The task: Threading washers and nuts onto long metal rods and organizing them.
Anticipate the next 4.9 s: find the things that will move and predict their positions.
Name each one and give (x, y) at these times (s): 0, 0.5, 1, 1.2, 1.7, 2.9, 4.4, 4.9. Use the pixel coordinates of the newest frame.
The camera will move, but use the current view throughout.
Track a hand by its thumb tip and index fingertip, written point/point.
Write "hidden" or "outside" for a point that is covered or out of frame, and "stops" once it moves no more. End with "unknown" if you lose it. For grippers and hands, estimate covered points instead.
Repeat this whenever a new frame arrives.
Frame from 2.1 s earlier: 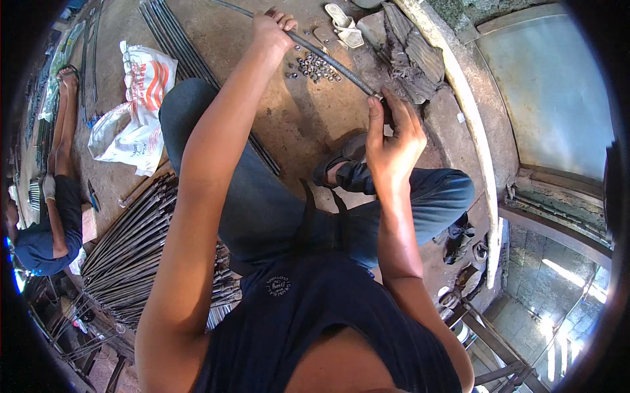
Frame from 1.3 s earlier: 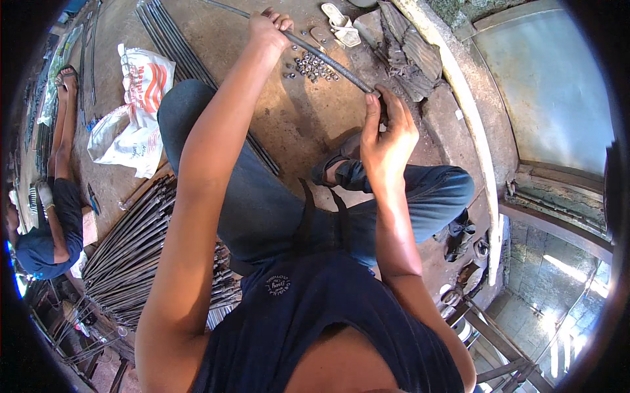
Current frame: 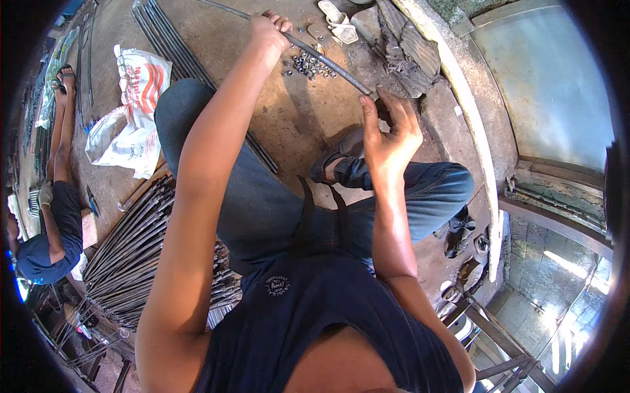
long dark threaded metal rod: (286, 35) (286, 38) (286, 38) (285, 38) (287, 37) (284, 31) (262, 4) (263, 10)
silver hex nut: (373, 96) (376, 103) (379, 109) (388, 108) (374, 97) (378, 96) (362, 44) (359, 54)
left hand: (259, 14)/(272, 13) (260, 16)/(273, 17) (263, 17)/(273, 16) (261, 16)/(272, 15) (262, 14)/(272, 14) (261, 11)/(267, 11) outside outside
right hand: (368, 100)/(382, 92) (370, 96)/(371, 104) (381, 113)/(381, 100) (376, 111)/(382, 97) (368, 102)/(376, 96) (375, 101)/(376, 93) (354, 50)/(371, 48) (354, 63)/(378, 52)

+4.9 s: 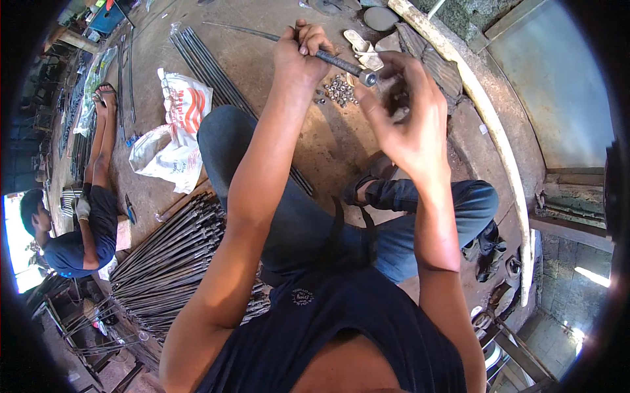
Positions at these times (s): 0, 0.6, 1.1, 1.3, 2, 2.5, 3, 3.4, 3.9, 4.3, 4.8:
long dark threaded metal rod: (291, 43) (293, 45) (291, 44) (291, 46) (295, 55) (290, 50) (290, 54) (289, 53) (291, 55) (293, 57) (306, 63)
silver hex nut: (368, 78) (367, 80) (369, 87) (370, 90) (372, 98) (362, 89) (364, 97) (368, 96) (369, 98) (363, 101) (375, 107)
left hand: (291, 24)/(298, 25) (290, 27)/(301, 27) (294, 28)/(303, 29) (296, 29)/(304, 30) (307, 46)/(320, 45) (301, 39)/(312, 39) (304, 45)/(317, 46) (302, 42)/(316, 44) (304, 46)/(319, 46) (306, 46)/(320, 49) (318, 55)/(335, 57)
right hand: (364, 86)/(385, 75) (365, 85)/(379, 68) (360, 84)/(374, 64) (361, 91)/(377, 74) (390, 142)/(379, 93) (395, 139)/(384, 88) (400, 153)/(381, 107) (395, 187)/(384, 170) (390, 181)/(373, 159) (374, 117)/(361, 98) (372, 114)/(382, 103)

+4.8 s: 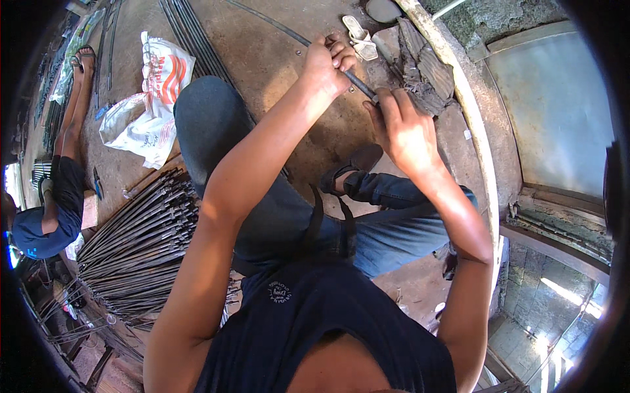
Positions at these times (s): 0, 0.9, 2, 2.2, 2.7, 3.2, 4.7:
long dark threaded metal rod: (304, 41) (313, 58) (307, 47) (306, 45) (310, 53) stops
silver hex nut: (376, 99) (375, 114) (370, 101) (372, 101) (375, 108) (375, 108) (370, 107)
left hand: (319, 35)/(338, 40) (323, 53)/(343, 60) (314, 40)/(335, 44) (318, 38)/(337, 43) (324, 48)/(340, 52) stops
right hand: (372, 106)/(384, 96) (375, 112)/(381, 121) (375, 171)/(365, 149) (381, 137)/(384, 110) (370, 111)/(384, 106) (369, 109)/(379, 100) (366, 112)/(379, 112)

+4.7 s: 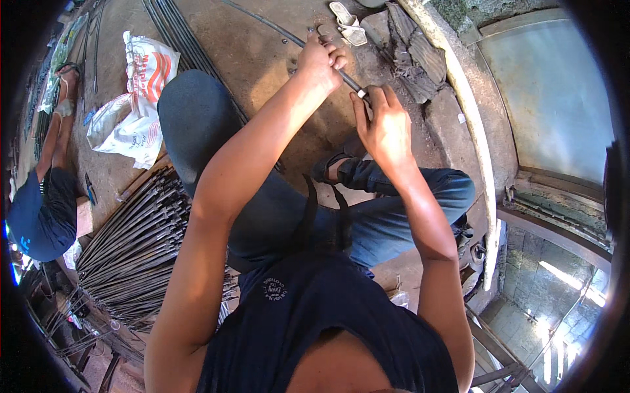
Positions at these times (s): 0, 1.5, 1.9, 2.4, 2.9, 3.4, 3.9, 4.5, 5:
long dark threaded metal rod: (299, 42) (304, 56) (304, 54) (305, 55) (300, 46) (248, 55) (266, 58) (296, 26) (288, 28)
silver hex nut: (362, 93) (360, 107) (361, 104) (360, 103) (358, 101) (305, 135) (326, 136) (365, 81) (363, 82)
silver hex nut: hidden hidden hidden hidden hidden hidden (334, 74) (391, 99) (383, 96)
left hand: (311, 36)/(330, 41) (312, 50)/(330, 58) (310, 45)/(329, 54) (306, 44)/(326, 59) (303, 41)/(324, 52) (258, 57)/(280, 64) (272, 59)/(294, 66) (296, 21)/(322, 26) (290, 22)/(317, 28)
right hand: (358, 98)/(372, 97) (374, 94)/(366, 106) (358, 110)/(370, 106) (356, 98)/(357, 115) (386, 88)/(365, 102) (315, 94)/(322, 90) (328, 76)/(332, 75) (388, 110)/(397, 94) (377, 106)/(385, 102)

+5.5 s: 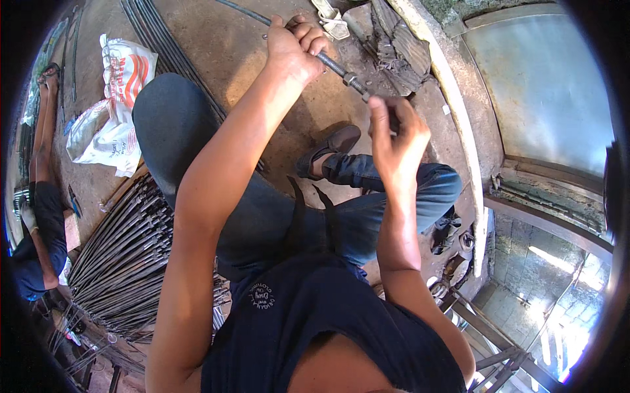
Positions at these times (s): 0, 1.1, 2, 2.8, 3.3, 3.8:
long dark threaded metal rod: (272, 24) hidden (276, 32) (281, 39) stops
silver hex nut: (349, 79) hidden (347, 88) (347, 94) stops
silver hex nut: (368, 97) (360, 95) (360, 96) (359, 104) (358, 106) hidden
right hand: (370, 105)/(381, 97) (354, 115)/(366, 99) (358, 99)/(367, 93) (352, 112)/(371, 113) (349, 111)/(368, 109) (347, 107)/(355, 119)

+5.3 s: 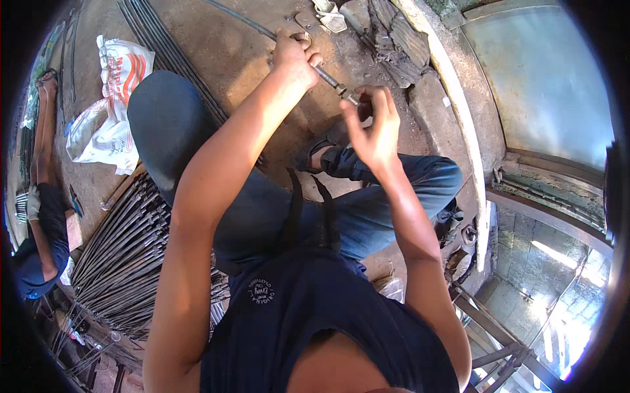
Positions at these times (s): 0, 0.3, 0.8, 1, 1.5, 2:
right hand: (345, 109)/(354, 101) (347, 96)/(355, 97) (341, 101)/(355, 93) (337, 104)/(354, 99) (334, 104)/(348, 110) (383, 65)/(347, 88)

